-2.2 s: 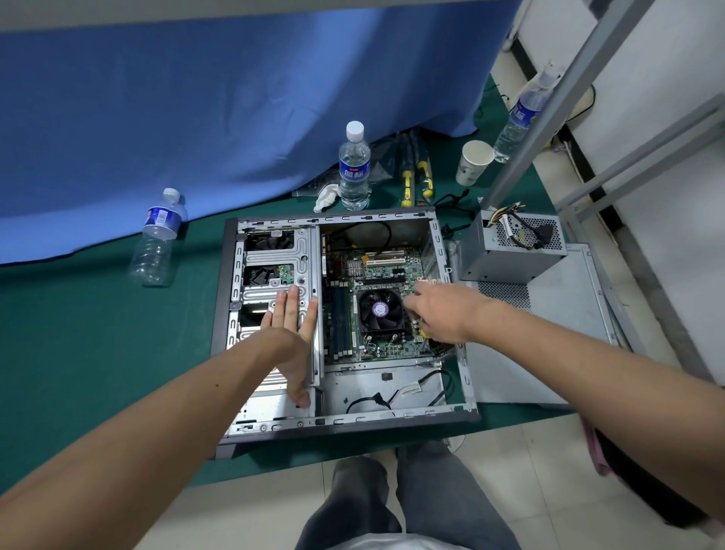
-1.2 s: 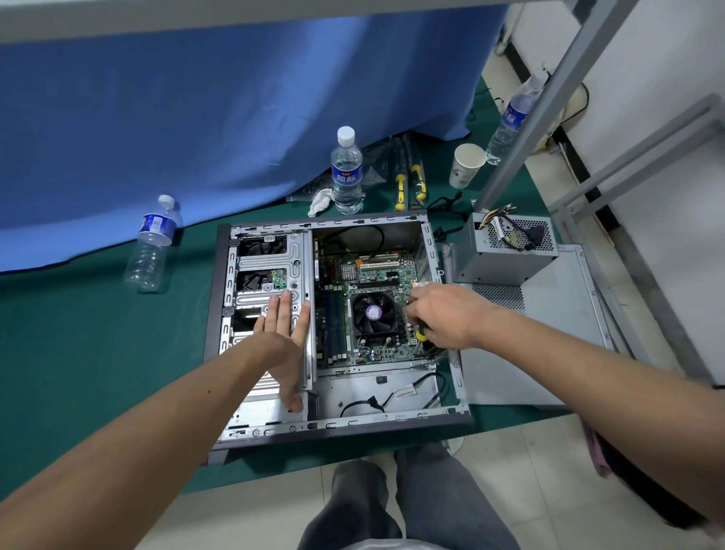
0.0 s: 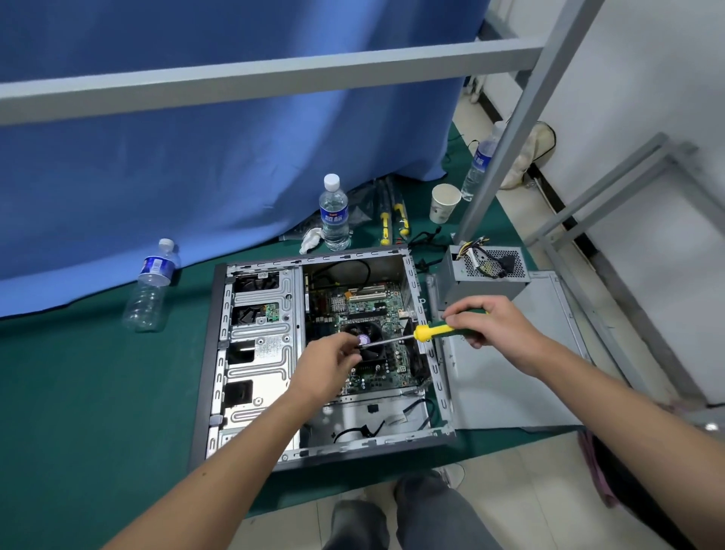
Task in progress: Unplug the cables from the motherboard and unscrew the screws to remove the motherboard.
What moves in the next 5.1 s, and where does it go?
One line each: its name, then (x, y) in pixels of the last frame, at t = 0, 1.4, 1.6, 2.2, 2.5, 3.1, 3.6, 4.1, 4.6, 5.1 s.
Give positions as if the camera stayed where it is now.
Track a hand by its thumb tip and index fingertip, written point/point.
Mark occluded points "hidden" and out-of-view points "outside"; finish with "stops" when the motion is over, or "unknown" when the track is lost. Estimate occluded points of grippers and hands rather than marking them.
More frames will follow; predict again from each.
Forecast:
yellow and green screwdriver: (424, 333) (465, 344) (453, 366) (462, 357) (442, 315) (367, 384) (362, 385) (352, 380) (342, 374) (332, 369)
left hand: (361, 355)/(360, 335) (324, 341)/(296, 308) (319, 358)/(296, 317) (318, 363)/(295, 319) (320, 352)/(295, 317) (298, 364)/(295, 334) stops
right hand: (446, 322)/(443, 321) (454, 360)/(460, 373) (446, 385)/(449, 389) (450, 369)/(450, 373) (429, 343)/(426, 326) (373, 379)/(375, 377) (364, 379)/(367, 380) (344, 358)/(346, 360) (319, 361)/(307, 348) (323, 356)/(325, 347)

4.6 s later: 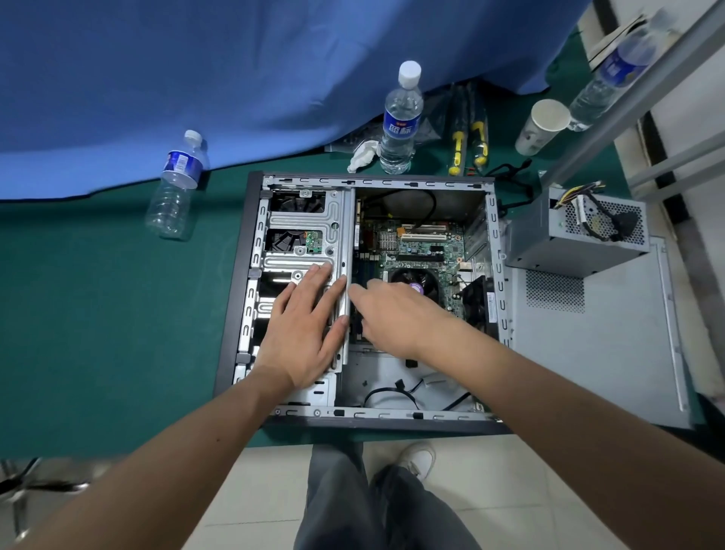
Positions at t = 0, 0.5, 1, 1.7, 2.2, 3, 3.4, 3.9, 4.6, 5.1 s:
right hand: (366, 312)/(354, 294) (373, 308)/(378, 298) (386, 304)/(395, 294) (405, 325)/(401, 305) (392, 329)/(386, 309) (399, 316)/(377, 335) (363, 318)/(363, 298) (388, 312)/(374, 306) (386, 305)/(393, 299) (399, 328)/(382, 301)

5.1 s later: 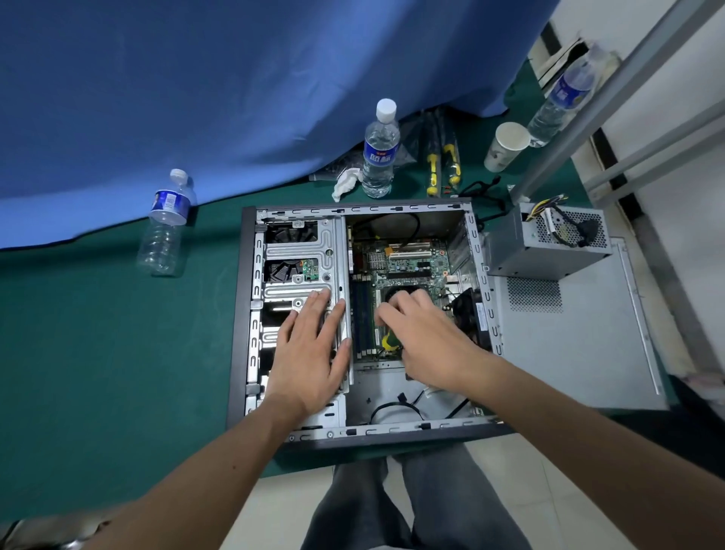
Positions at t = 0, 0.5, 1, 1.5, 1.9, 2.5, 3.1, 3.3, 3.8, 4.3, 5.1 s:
yellow and green screwdriver: (389, 341) (396, 330) (391, 342) (391, 344) (396, 342) (385, 351) (385, 348) (384, 346) (389, 345) (394, 343) (418, 351)
right hand: (400, 344)/(382, 320) (379, 331)/(399, 319) (398, 335)/(393, 322) (391, 349)/(389, 323) (382, 342)/(392, 320) (398, 349)/(373, 329) (381, 332)/(382, 317) (389, 345)/(376, 321) (386, 335)/(381, 317) (409, 345)/(383, 323) (436, 348)/(413, 326)

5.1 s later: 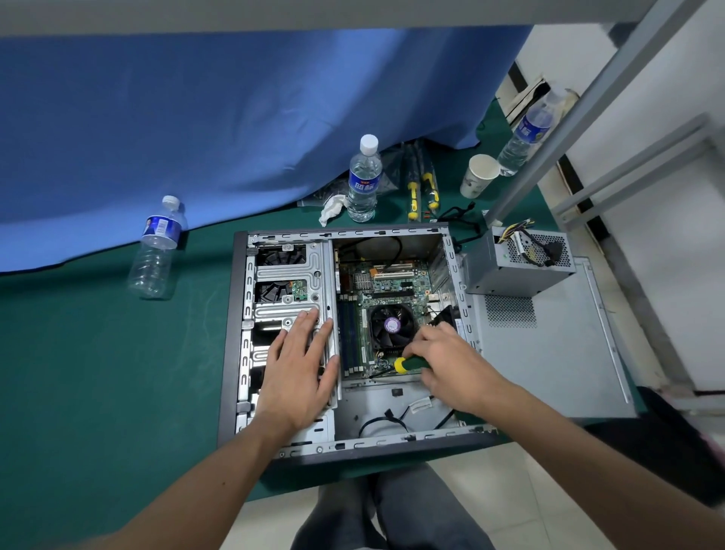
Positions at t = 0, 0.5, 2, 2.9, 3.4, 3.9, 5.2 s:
yellow and green screwdriver: (402, 365) (434, 362) (535, 350) (485, 360) (482, 282) (414, 276) (387, 275)
small metal screw: (372, 376) (367, 352) hidden hidden hidden hidden hidden
left hand: (333, 351)/(326, 319) (344, 351)/(335, 306) (453, 372)/(439, 361) (343, 343)/(315, 288) (355, 318)/(319, 284) (329, 245)/(314, 220) (328, 247)/(314, 221)
right hand: (419, 362)/(397, 342) (461, 372)/(454, 357) (508, 358)/(506, 367) (472, 367)/(474, 374) (486, 308)/(491, 283) (415, 271)/(415, 268) (383, 266)/(386, 268)

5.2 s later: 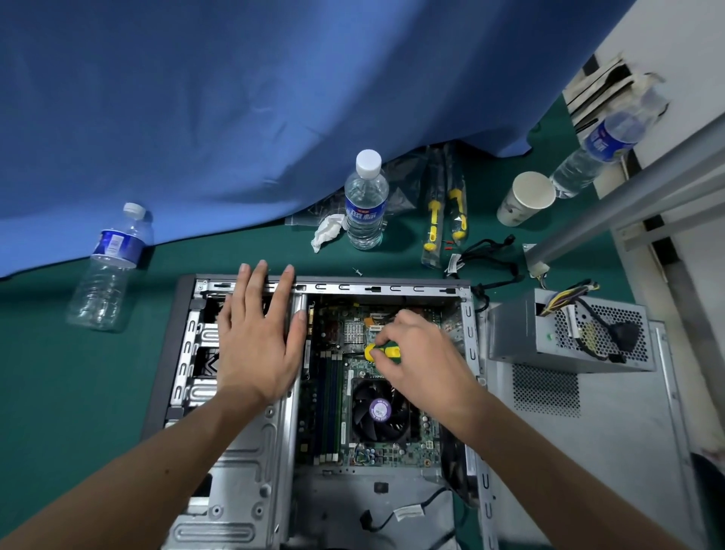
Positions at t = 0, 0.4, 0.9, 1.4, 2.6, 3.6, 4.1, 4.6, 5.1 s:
yellow and green screwdriver: (375, 353) (368, 344) hidden hidden (356, 330) (368, 338) stops
right hand: (371, 342)/(376, 339) (361, 332)/(368, 332) (354, 322)/(361, 329) (321, 319)/(305, 304) (374, 320)/(358, 305) (368, 317)/(381, 304) (372, 340)/(366, 313) (364, 326)/(379, 308) (378, 336)/(370, 314)

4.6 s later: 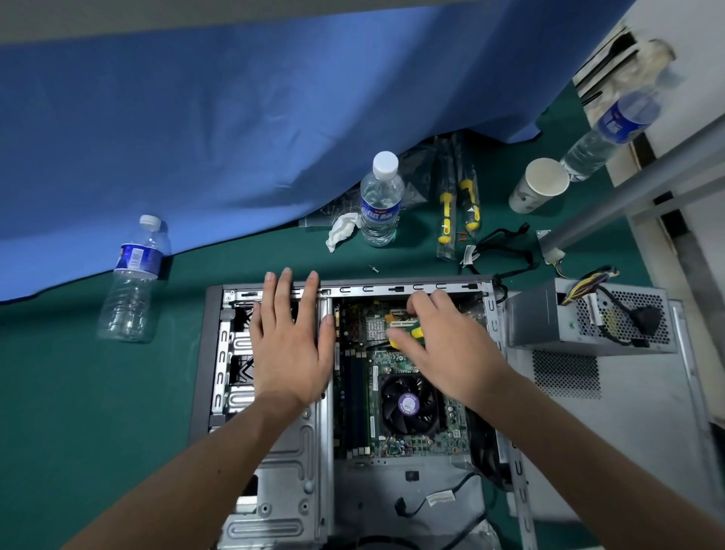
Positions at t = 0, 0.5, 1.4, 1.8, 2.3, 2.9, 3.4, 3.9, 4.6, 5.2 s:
yellow and green screwdriver: (399, 338) (397, 338) (410, 347) (428, 348) (484, 368) (510, 423) (518, 448) (532, 464) (517, 456) (573, 457)
small metal screw: hidden hidden hidden (384, 349) (397, 345) (402, 378) hidden hidden hidden hidden
left hand: (323, 314)/(306, 275) (324, 314)/(307, 275) (323, 315)/(307, 276) (324, 314)/(307, 275) (329, 312)/(311, 273) (397, 377)/(400, 376) (423, 420)/(440, 492) (434, 467)/(424, 460) (357, 449)/(318, 391) (360, 455)/(317, 394)
right hand: (392, 327)/(404, 308) (406, 336)/(396, 315) (418, 345)/(408, 325) (439, 348)/(433, 331) (524, 369)/(517, 366) (567, 432)/(542, 434) (456, 487)/(461, 468) (501, 487)/(502, 490) (507, 475)/(507, 471) (557, 482)/(551, 461)

